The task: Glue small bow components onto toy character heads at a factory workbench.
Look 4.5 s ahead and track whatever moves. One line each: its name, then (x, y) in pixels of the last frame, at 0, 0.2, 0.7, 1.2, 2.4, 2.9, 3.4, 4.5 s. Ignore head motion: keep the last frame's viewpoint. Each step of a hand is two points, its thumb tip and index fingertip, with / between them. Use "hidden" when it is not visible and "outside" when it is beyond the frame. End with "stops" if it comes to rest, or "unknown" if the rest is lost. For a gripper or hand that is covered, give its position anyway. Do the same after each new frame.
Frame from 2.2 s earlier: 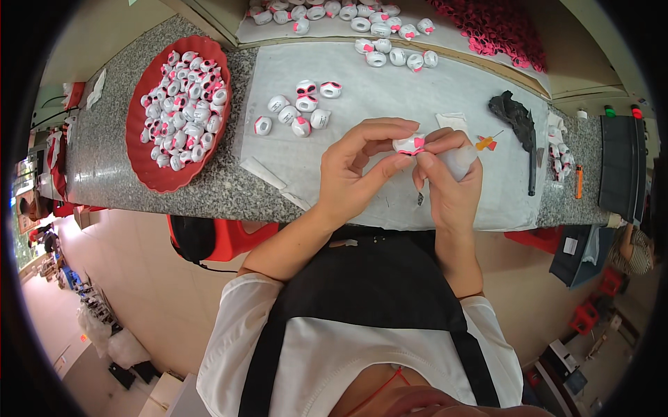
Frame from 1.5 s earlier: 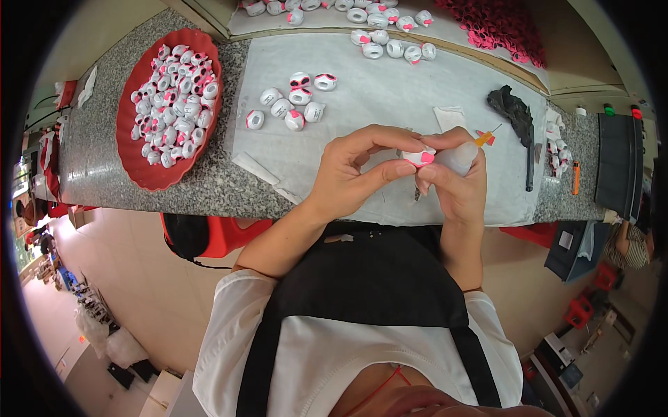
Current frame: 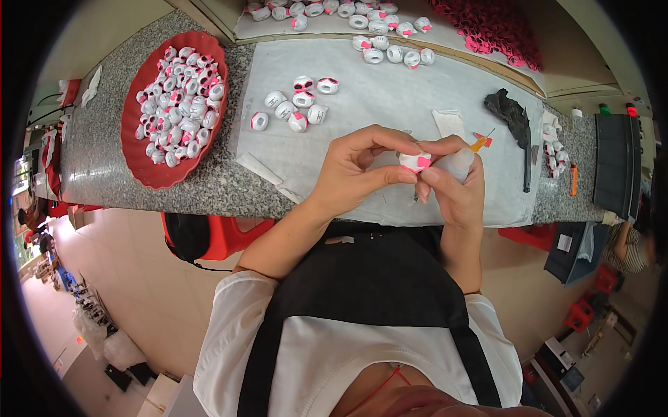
translucent glue bottle with orange nozzle: (457, 164) (459, 161) (464, 148) (458, 146) (464, 195) (469, 193) (466, 193) (473, 22)
white toy cat head with pink bow: (415, 162) (418, 160) (311, 66) stops
white toy cat head with pink bow: (374, 55) (374, 55) (374, 55) hidden (394, 121) (394, 122) (397, 127) (382, 116)
left hand: (409, 178)/(414, 149) (415, 175)/(420, 151) (319, 69)/(322, 55) (367, 61)/(380, 52) (392, 140)/(385, 100) (394, 140)/(387, 101) (399, 149)/(393, 110) (386, 135)/(374, 97)
right hand: (426, 172)/(423, 149) (428, 171)/(426, 148) (440, 144)/(436, 120) (459, 148)/(461, 117) (434, 213)/(486, 188) (439, 209)/(491, 186) (434, 209)/(488, 187) (460, 27)/(468, 18)

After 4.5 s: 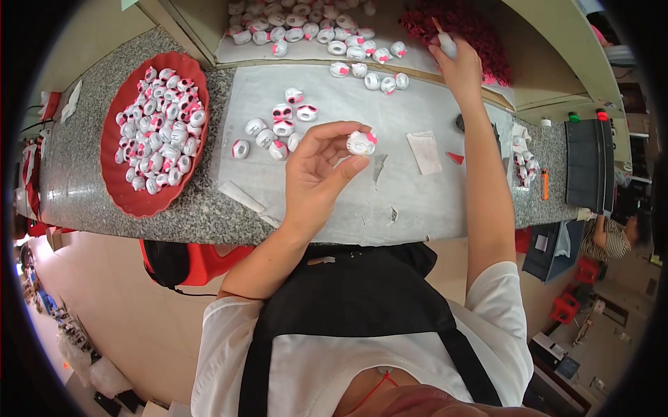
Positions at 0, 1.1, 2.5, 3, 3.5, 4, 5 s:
translucent glue bottle with orange nozzle: (447, 44) (454, 175) (433, 181) (433, 181) (434, 183) (436, 186) (428, 185)
white toy cat head with pink bow: (361, 143) (369, 145) (393, 181) (394, 176) (397, 188) (394, 186) (377, 157)
tiny pink sunglasses: hidden (411, 166) hidden (394, 183) hidden hidden (384, 164)
small folded white tissue: (424, 152) (424, 152) (424, 152) (424, 152) (424, 152) (424, 152) (394, 163)
left hand: (366, 162)/(354, 126) (370, 165)/(364, 128) (382, 192)/(391, 169) (386, 189)/(395, 165) (390, 204)/(396, 190) (389, 198)/(396, 177) (379, 169)/(376, 147)
right hand: (434, 50)/(442, 40) (419, 171)/(423, 164) (396, 191)/(398, 164) (399, 187)/(398, 160) (403, 198)/(402, 174) (401, 196)/(402, 174) (399, 170)/(405, 160)

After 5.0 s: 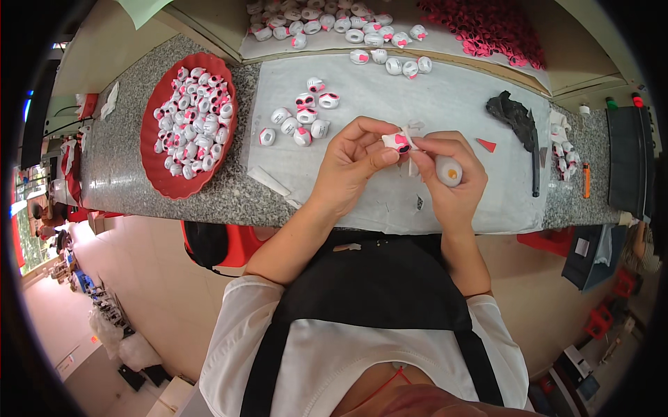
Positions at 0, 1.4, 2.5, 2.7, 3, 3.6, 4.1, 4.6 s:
translucent glue bottle with orange nozzle: (449, 171) (493, 150) (509, 152) (490, 182) (465, 198) (462, 199) (459, 202) (451, 201)
white toy cat head with pink bow: (397, 142) hidden (291, 97) stops
white toy cat head with pink bow: (359, 56) (359, 56) (383, 120) (385, 121) (393, 132) (391, 131) (395, 134) (394, 139)
left hand: (395, 153)/(394, 131) (325, 77)/(323, 62) (388, 139)/(386, 107) (388, 141)/(383, 107) (394, 151)/(389, 116) (392, 151)/(387, 114) (396, 154)/(393, 117) (401, 156)/(399, 123)
right hand: (419, 155)/(423, 144) (474, 135)/(480, 116) (513, 161)/(520, 133) (478, 194)/(506, 173) (434, 212)/(485, 187) (429, 211)/(478, 190) (426, 212)/(476, 193) (421, 214)/(469, 190)

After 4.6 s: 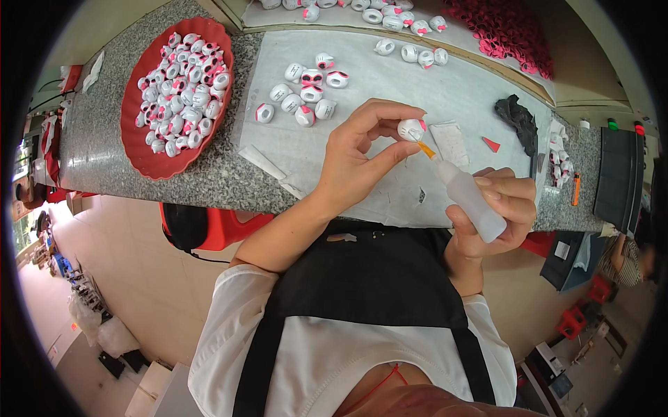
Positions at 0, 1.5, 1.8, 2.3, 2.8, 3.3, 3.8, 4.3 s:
translucent glue bottle with orange nozzle: (472, 202) (512, 104) (480, 158) (469, 151) (456, 158) (465, 161) stops
white toy cat head with pink bow: (411, 129) (401, 115) (413, 124) (421, 136) (425, 143) (430, 157) (431, 150) (431, 162)
tiny pink sunglasses: hidden (473, 78) (433, 152) (425, 142) (424, 153) (427, 155) (430, 157) hidden
left hand: (415, 148)/(419, 114) (404, 137)/(400, 99) (412, 143)/(415, 106) (415, 148)/(424, 121) (414, 157)/(420, 128) (415, 168)/(428, 140) (420, 165)/(429, 138) (424, 176)/(428, 154)
right hand: (439, 212)/(490, 193) (477, 92)/(483, 84) (442, 154)/(448, 146) (432, 148)/(441, 143) (420, 161)/(428, 125) (432, 171)/(430, 139) (432, 165)/(433, 134) (434, 174)/(432, 139)

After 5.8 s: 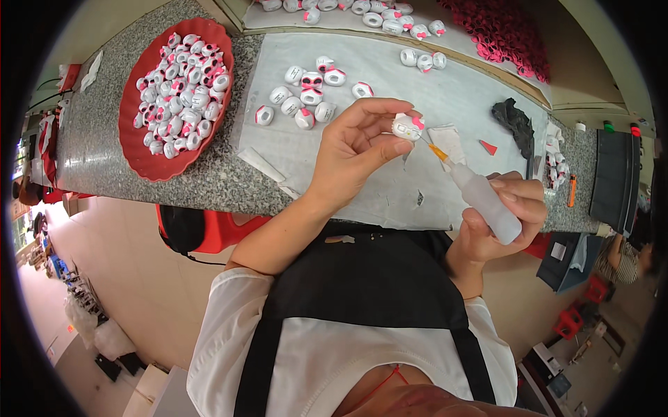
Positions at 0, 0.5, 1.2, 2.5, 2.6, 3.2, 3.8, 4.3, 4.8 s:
translucent glue bottle with orange nozzle: (485, 204) (480, 208) (478, 205) (470, 23) (465, 22) (460, 16) (459, 147) (476, 167) (465, 160)
white toy cat head with pink bow: (408, 126) (411, 129) (409, 132) (399, 119) (399, 119) (402, 121) (419, 140) (420, 137) (424, 144)
tiny pink sunglasses: hidden hidden hidden hidden hidden hidden (432, 124) (427, 158) (418, 151)
right hand: (456, 214)/(510, 194) (449, 215)/(499, 199) (449, 215)/(499, 196) (466, 29)/(471, 18) (462, 24)/(467, 13) (458, 22)/(463, 11) (434, 134)/(437, 127) (438, 164)/(445, 156) (429, 160)/(442, 147)

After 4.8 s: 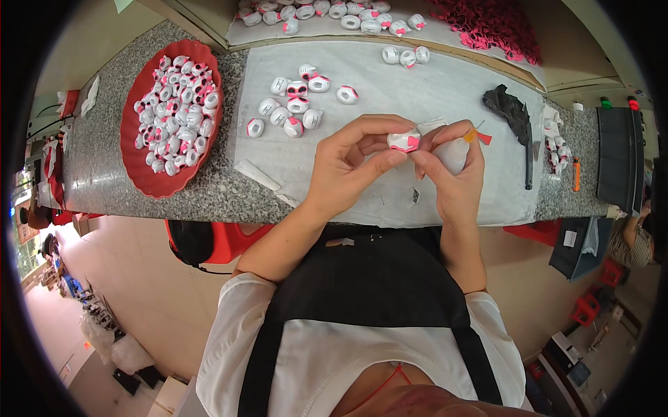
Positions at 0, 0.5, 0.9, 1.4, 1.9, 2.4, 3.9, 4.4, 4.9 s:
translucent glue bottle with orange nozzle: (453, 153) (449, 162) (451, 161) (454, 164) (457, 170) (461, 143) (464, 197) stops
white toy cat head with pink bow: (404, 142) (412, 162) (412, 156) (412, 164) (411, 172) hidden (327, 103) stops
white toy cat head with pink bow: (390, 54) (390, 54) (390, 54) (390, 54) (390, 54) (395, 53) (390, 129) stops
tiny pink sunglasses: (403, 149) (408, 157) (413, 163) hidden hidden hidden hidden hidden hidden
left hand: (401, 157)/(405, 128) (399, 173)/(410, 148) (403, 168)/(412, 141) (408, 175)/(414, 154) (413, 189)/(421, 171) (368, 69)/(387, 57) (385, 146)/(382, 110) (384, 146)/(382, 109) (391, 154)/(389, 116)
right hand: (416, 156)/(428, 142) (413, 177)/(416, 146) (418, 169)/(419, 141) (422, 174)/(422, 147) (424, 181)/(426, 158) (436, 143)/(443, 110) (432, 213)/(486, 188) stops

